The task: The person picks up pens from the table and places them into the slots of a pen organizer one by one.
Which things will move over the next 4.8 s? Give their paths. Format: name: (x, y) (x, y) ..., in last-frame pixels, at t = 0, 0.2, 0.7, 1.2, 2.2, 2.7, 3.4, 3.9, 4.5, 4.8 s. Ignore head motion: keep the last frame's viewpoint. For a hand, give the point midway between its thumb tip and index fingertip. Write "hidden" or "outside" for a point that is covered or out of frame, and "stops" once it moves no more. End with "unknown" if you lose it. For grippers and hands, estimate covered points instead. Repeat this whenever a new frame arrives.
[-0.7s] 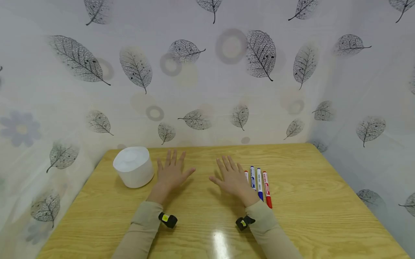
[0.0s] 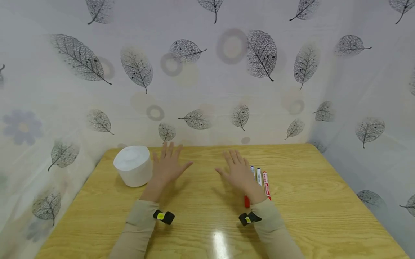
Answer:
red marker pen: (267, 189) (267, 189) (267, 189) (267, 189) (267, 189) (267, 189) (269, 194) (271, 186) (264, 175) (253, 166)
left hand: (186, 153) (182, 149) (160, 149) (137, 154) (131, 156) stops
right hand: (220, 159) (228, 154) (248, 151) (266, 157) (259, 162) (266, 173) (268, 183) (267, 176) (263, 165) (252, 160)

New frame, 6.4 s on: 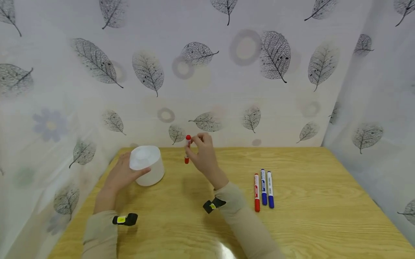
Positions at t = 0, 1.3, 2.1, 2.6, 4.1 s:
red marker pen: (187, 149) (156, 155) (151, 164) stops
right hand: (187, 145) (160, 151) (202, 152) (229, 155) (256, 183)

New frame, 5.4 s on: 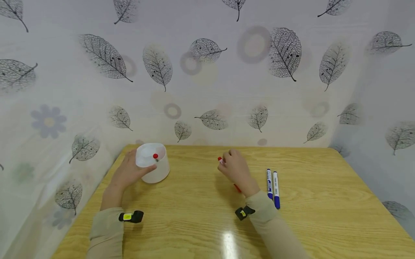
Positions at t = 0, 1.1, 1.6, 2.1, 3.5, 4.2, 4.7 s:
red marker pen: (229, 175) (196, 150) (178, 138) (168, 135) (161, 145) stops
right hand: (224, 165) (194, 140) (176, 130) (167, 130) (181, 139) (217, 145) (241, 149)

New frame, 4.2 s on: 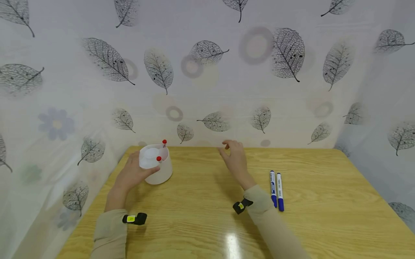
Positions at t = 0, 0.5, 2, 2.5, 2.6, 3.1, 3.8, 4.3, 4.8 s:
blue marker pen: (273, 189) (273, 189) (271, 188) (261, 169) (258, 167) (238, 160) (207, 153) (186, 150) (167, 148)
right hand: (220, 146) (244, 150) (269, 176) (261, 169) (259, 168) (239, 163) (206, 151) (183, 143) (163, 140)

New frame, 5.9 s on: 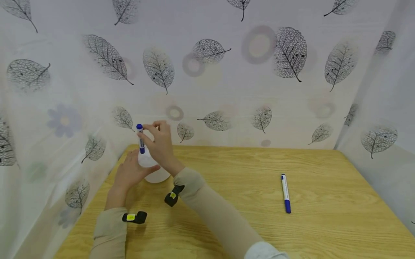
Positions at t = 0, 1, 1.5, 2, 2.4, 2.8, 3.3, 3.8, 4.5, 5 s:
blue marker pen: (141, 139) (140, 156) stops
right hand: (139, 131) (142, 138) (164, 140) (191, 142) (215, 144) (237, 148) (262, 152) (278, 163) (283, 183) (281, 185)

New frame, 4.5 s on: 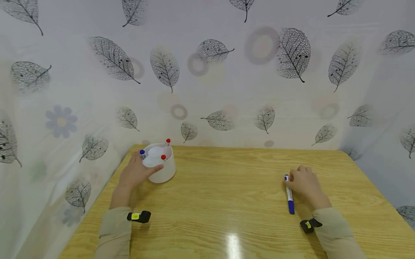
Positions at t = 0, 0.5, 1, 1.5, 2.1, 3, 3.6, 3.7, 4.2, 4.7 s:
blue marker pen: (289, 194) (292, 196) (287, 189) (270, 180) (246, 174) (202, 161) (181, 159) (180, 160) (163, 155) (157, 151)
right hand: (288, 183) (286, 185) (277, 179) (263, 172) (239, 166) (198, 156) (177, 154) (174, 154) (159, 149) (153, 146)

